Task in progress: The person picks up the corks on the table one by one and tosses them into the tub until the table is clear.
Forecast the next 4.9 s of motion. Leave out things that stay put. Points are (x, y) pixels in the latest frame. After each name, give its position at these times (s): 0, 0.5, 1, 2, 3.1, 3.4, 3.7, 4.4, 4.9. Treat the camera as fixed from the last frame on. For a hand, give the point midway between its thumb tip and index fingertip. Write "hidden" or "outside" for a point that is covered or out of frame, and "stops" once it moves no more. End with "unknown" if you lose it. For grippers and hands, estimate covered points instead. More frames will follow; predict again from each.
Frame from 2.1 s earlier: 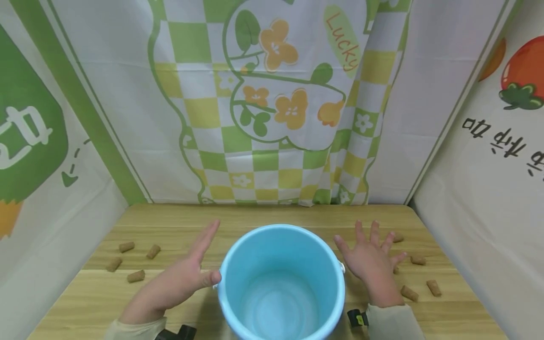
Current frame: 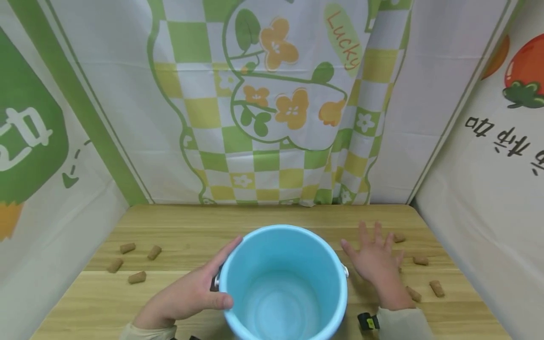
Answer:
right hand: (343, 228) (362, 218) (378, 220) (412, 233) (434, 262) (433, 268) (429, 273) (421, 281) (421, 283)

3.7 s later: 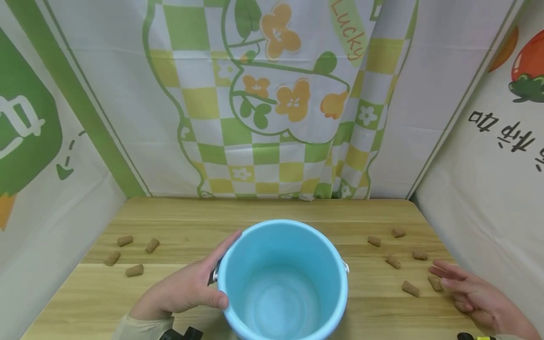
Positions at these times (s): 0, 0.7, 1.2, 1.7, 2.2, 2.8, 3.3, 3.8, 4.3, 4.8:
brown cork: (435, 283) (435, 283) (434, 283) (434, 281) (433, 280) (433, 277) (436, 275) (430, 262) (424, 245) (404, 226)
right hand: (427, 268) (420, 276) (419, 278) (420, 274) (419, 271) (422, 269) (427, 266) (423, 255) (417, 240) (397, 219)

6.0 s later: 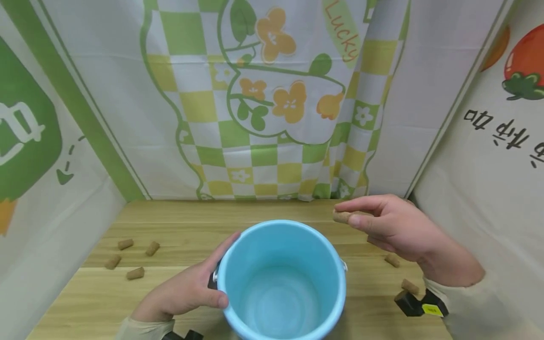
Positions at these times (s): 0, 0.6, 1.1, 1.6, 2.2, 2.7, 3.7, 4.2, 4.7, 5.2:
brown cork: (343, 217) (311, 222) (295, 233) (291, 237) (290, 279) stops
right hand: (334, 213) (299, 219) (282, 231) (278, 237) (277, 239) (281, 234) (346, 213) (377, 213) (398, 220) (413, 232)

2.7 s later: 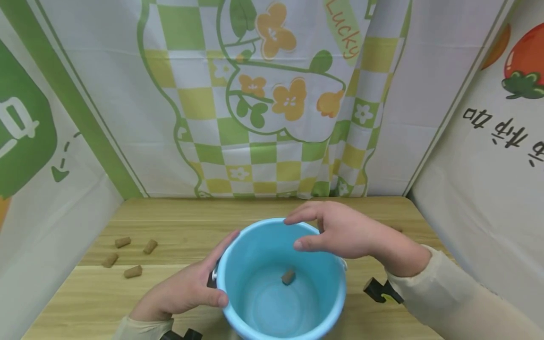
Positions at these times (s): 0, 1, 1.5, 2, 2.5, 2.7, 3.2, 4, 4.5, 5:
right hand: (281, 233) (346, 211) (376, 211) (397, 218) (411, 230) (415, 236) (413, 242) (402, 247) stops

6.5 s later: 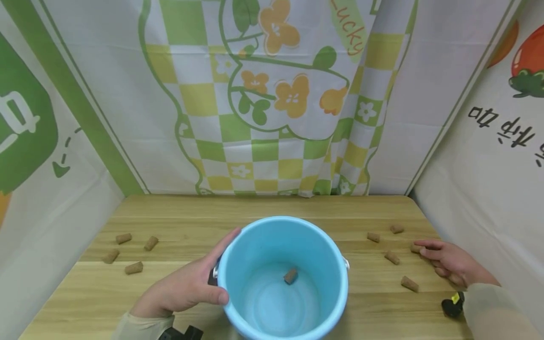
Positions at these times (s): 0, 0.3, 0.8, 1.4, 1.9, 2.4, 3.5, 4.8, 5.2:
brown cork: (417, 248) (418, 248) (419, 248) (418, 249) (418, 248) (417, 237) (384, 216) (341, 232) (333, 241)
right hand: (404, 244) (406, 243) (408, 244) (408, 243) (409, 242) (407, 233) (375, 211) (331, 229) (324, 237)

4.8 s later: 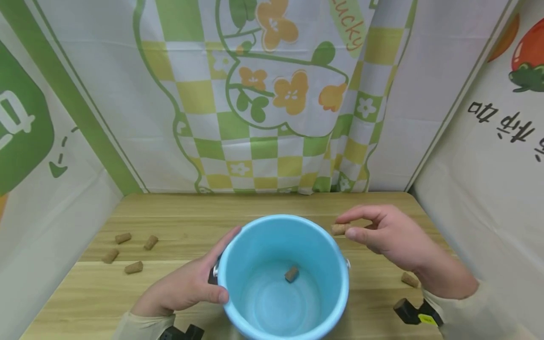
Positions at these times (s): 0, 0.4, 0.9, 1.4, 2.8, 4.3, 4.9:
brown cork: (341, 230) (333, 239) (328, 242) (322, 259) (303, 323) stops
right hand: (331, 227) (325, 235) (320, 238) (315, 244) (332, 229) (404, 201) (408, 216)

